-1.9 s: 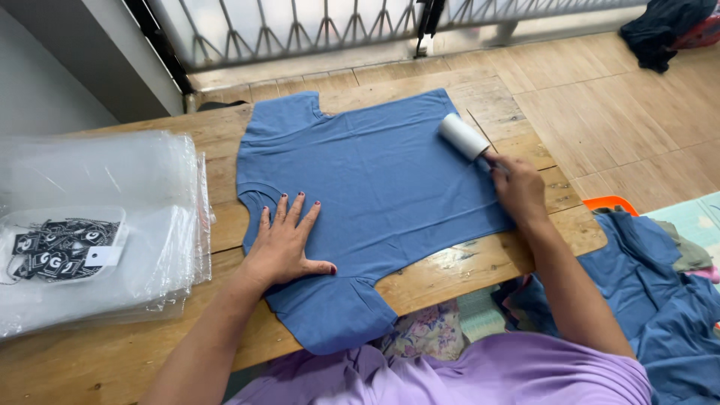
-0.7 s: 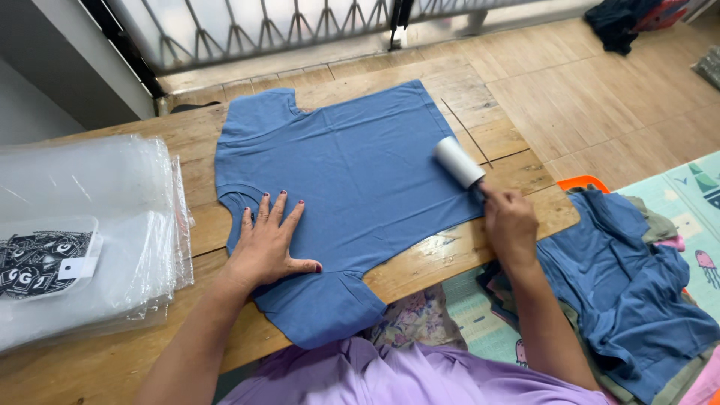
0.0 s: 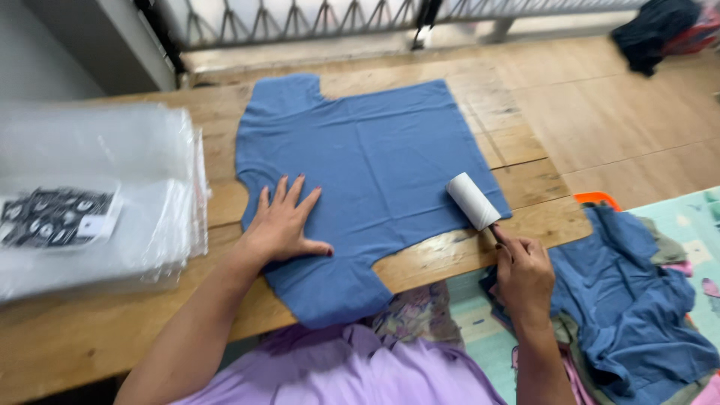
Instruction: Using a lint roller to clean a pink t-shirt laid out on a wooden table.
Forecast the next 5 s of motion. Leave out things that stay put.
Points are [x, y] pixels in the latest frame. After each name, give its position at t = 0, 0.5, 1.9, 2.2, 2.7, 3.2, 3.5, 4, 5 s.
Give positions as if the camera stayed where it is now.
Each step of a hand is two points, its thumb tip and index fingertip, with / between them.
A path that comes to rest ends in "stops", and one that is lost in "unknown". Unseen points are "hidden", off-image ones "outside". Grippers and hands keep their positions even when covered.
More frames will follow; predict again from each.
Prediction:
white lint roller: [479, 208] [382, 225] [279, 124] [276, 98] [293, 176] [280, 234] [279, 242] [320, 276] [343, 293]
left hand: [332, 255]/[317, 190] [303, 202]/[288, 173] [338, 226]/[320, 181] [331, 219]/[316, 181] [228, 140]/[223, 129] [215, 139]/[220, 132] [215, 138]/[223, 131] [261, 158]/[251, 141] [315, 184]/[304, 152]
right hand: [507, 244]/[503, 229] [421, 256]/[409, 241] [318, 134]/[301, 124] [312, 114]/[297, 102] [332, 184]/[315, 175] [327, 222]/[306, 220] [328, 234]/[305, 234] [355, 242]/[337, 251] [368, 253]/[352, 264]

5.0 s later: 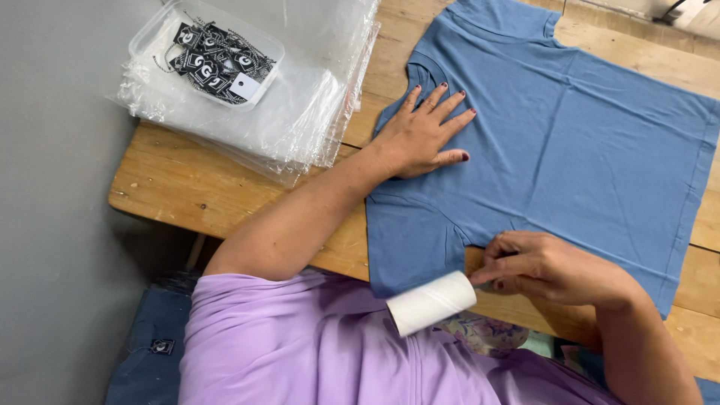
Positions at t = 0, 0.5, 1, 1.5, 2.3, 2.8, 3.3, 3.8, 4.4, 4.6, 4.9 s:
white lint roller: [442, 299] [417, 300] [508, 216] [601, 93] [506, 26] [476, 20] [512, 11] [544, 97] [686, 126] [684, 144] [715, 155]
blue t-shirt: [534, 152] [534, 152] [534, 152] [522, 208] [509, 211] stops
left hand: [467, 155]/[474, 110] [451, 125]/[458, 104] [444, 203]/[472, 134] [458, 303]/[502, 237] [436, 198]/[435, 140] [431, 191]/[417, 161] [434, 172]/[422, 133] [418, 129]/[420, 90] [440, 189]/[446, 136] stops
right hand: [497, 277]/[468, 275] [474, 283]/[456, 282] [560, 235]/[543, 220] [619, 149]/[622, 118] [531, 67]/[526, 43] [503, 62]/[495, 42] [533, 63]/[531, 39] [567, 143]/[564, 120] [681, 176]/[689, 151] [680, 199]/[690, 173] [708, 208]/[719, 183]

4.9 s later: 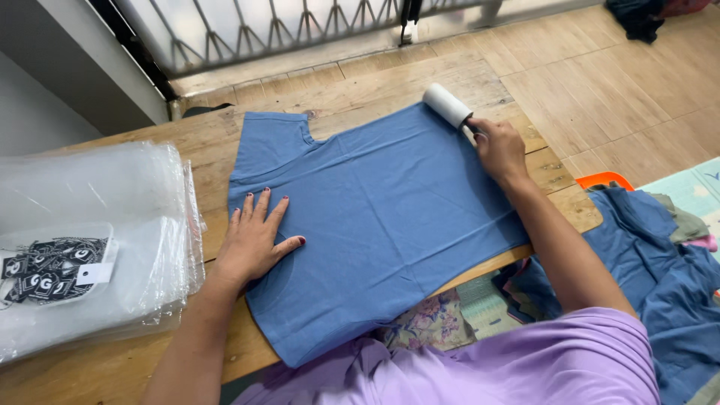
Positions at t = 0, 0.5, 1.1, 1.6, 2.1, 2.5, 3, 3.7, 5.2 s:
white lint roller: [453, 110] [430, 140] [467, 145] [424, 219] [445, 243] [455, 250] [518, 215] [330, 204] [388, 114]
left hand: [301, 238]/[284, 201] [304, 244]/[282, 201] [303, 243]/[282, 201] [321, 271]/[302, 209] [320, 274]/[302, 211] [320, 275]/[301, 210] [319, 268]/[302, 208] [250, 191]/[257, 181] [284, 211]/[269, 187]
right hand: [477, 140]/[468, 123] [463, 164]/[451, 152] [494, 177]/[484, 161] [465, 247]/[446, 234] [486, 267]/[472, 255] [496, 287]/[482, 270] [537, 261]/[533, 239] [374, 220]/[358, 208] [423, 140]/[411, 129]

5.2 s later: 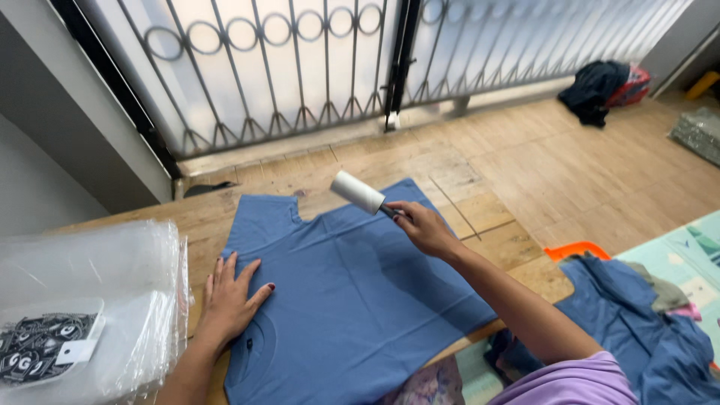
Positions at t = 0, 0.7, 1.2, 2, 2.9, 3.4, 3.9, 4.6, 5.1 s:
white lint roller: [366, 197] [379, 187] [379, 193] [380, 201] [443, 103] [427, 164] [413, 182] [454, 186] [382, 188]
blue t-shirt: [349, 298] [346, 299] [347, 303] [349, 312] [322, 160] [327, 208] [325, 227] [346, 228] [349, 252]
left hand: [270, 286]/[257, 263] [244, 271]/[240, 261] [237, 270]/[232, 259] [247, 242]/[226, 241] [163, 91]/[149, 74] [256, 293]/[273, 266] [281, 331]/[294, 323] [307, 334]/[301, 337] [340, 387]/[344, 381]
right hand: [397, 219]/[387, 209] [397, 210]/[402, 201] [398, 216]/[405, 209] [404, 219]/[412, 211] [439, 124]/[449, 124] [433, 210]/[430, 203] [428, 214]/[423, 207] [457, 215]/[459, 216] [405, 212]/[400, 199]

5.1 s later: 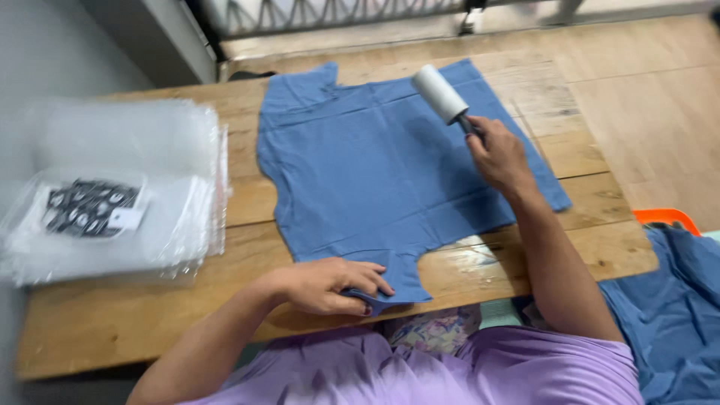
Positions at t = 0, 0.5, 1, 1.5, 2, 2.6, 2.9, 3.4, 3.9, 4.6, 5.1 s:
white lint roller: [447, 102] [386, 139] [484, 92] [360, 168] [482, 88] [459, 91] [409, 135] [406, 141] [346, 217] [357, 219] [360, 223]
left hand: [362, 315]/[367, 309] [328, 217]/[312, 180] [312, 217]/[300, 184] [303, 212]/[294, 180] [303, 209]/[295, 175] [302, 194]/[289, 170] [306, 191]/[291, 167] [350, 220]/[343, 183] [310, 184]/[339, 188] [337, 199]/[348, 199] [349, 207]/[355, 201]
right hand: [468, 137]/[466, 120] [424, 168]/[409, 148] [494, 129]/[492, 108] [402, 189]/[384, 175] [499, 126]/[496, 104] [484, 130]/[479, 108] [444, 160]/[434, 139] [442, 163]/[439, 146] [381, 212]/[368, 202] [390, 209]/[384, 196] [393, 214]/[385, 197]

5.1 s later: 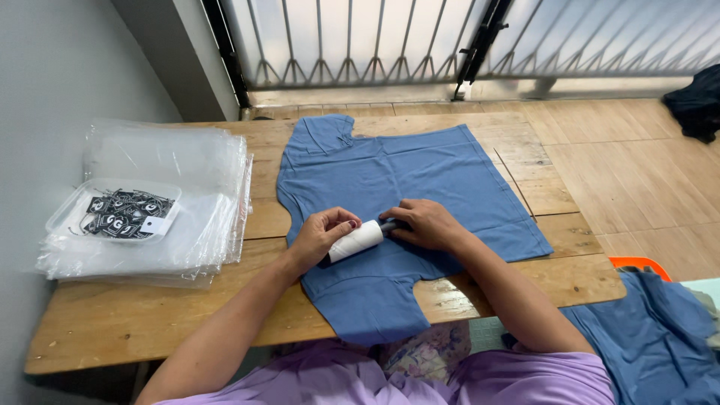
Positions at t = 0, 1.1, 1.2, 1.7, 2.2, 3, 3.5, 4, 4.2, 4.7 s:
white lint roller: [363, 237] [362, 240] [363, 240] [384, 156] [328, 135] [307, 176] [316, 167] [343, 139] [361, 176] [342, 166]
left hand: [355, 221]/[360, 217] [350, 218]/[354, 216] [349, 217]/[353, 214] [341, 223]/[339, 207] [350, 264]/[343, 226] [347, 262]/[342, 225] [345, 262]/[341, 226] [319, 225]/[307, 204] [294, 215]/[280, 205] [288, 213]/[277, 204]
right hand: [392, 232]/[386, 217] [389, 235]/[384, 220] [389, 235]/[384, 224] [407, 173]/[402, 160] [355, 151]/[345, 142] [336, 178]/[326, 172] [343, 173]/[333, 164] [370, 156]/[361, 143] [391, 181]/[382, 174] [373, 175]/[363, 165]

